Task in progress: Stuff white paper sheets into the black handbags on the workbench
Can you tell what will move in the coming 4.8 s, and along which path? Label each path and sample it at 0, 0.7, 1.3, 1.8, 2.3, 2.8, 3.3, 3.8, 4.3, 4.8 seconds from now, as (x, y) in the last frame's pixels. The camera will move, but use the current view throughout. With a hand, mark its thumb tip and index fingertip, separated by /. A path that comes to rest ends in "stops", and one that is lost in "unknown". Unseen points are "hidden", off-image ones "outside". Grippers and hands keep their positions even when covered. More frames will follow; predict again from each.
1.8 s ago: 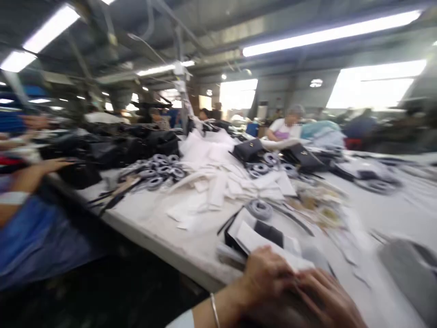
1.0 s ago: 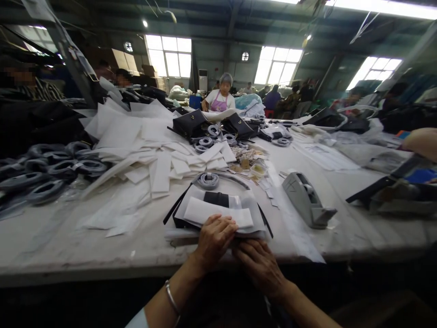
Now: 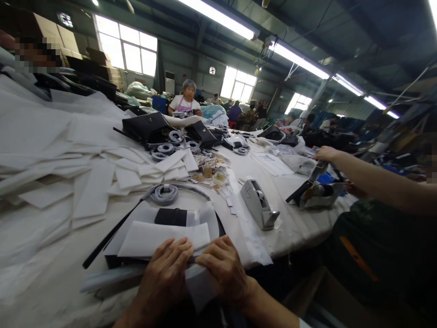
translucent white paper strip: (201, 284) (196, 231) (195, 234) (198, 229) (198, 231) (197, 232) (194, 231) (194, 230) (196, 229) (189, 222)
left hand: (182, 260)/(198, 252) (192, 242)/(191, 252) (191, 245)/(196, 242) (199, 255)/(200, 240) (198, 254)/(199, 239) (199, 253)/(199, 240) (204, 256)/(200, 241) (203, 256)/(199, 241) (203, 255)/(199, 241) (183, 257)/(183, 237)
right hand: (206, 261)/(196, 265) (194, 230)/(198, 237) (195, 230)/(194, 229) (195, 219)/(197, 214) (268, 203)/(270, 208) unknown

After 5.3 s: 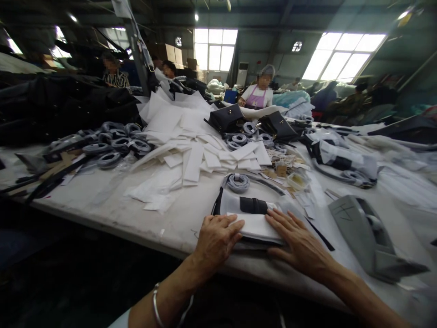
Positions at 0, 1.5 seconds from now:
left hand: (239, 232)/(243, 222) (234, 247)/(241, 230)
right hand: (268, 245)/(260, 215) (246, 241)/(241, 221)

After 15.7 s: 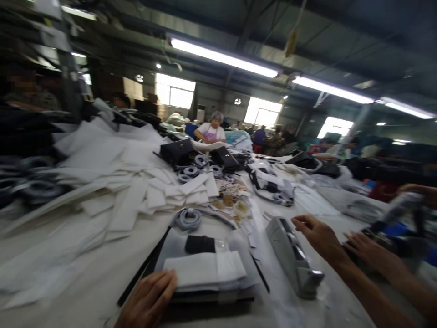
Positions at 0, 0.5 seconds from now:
right hand: (292, 219)/(291, 222) (206, 228)/(206, 233)

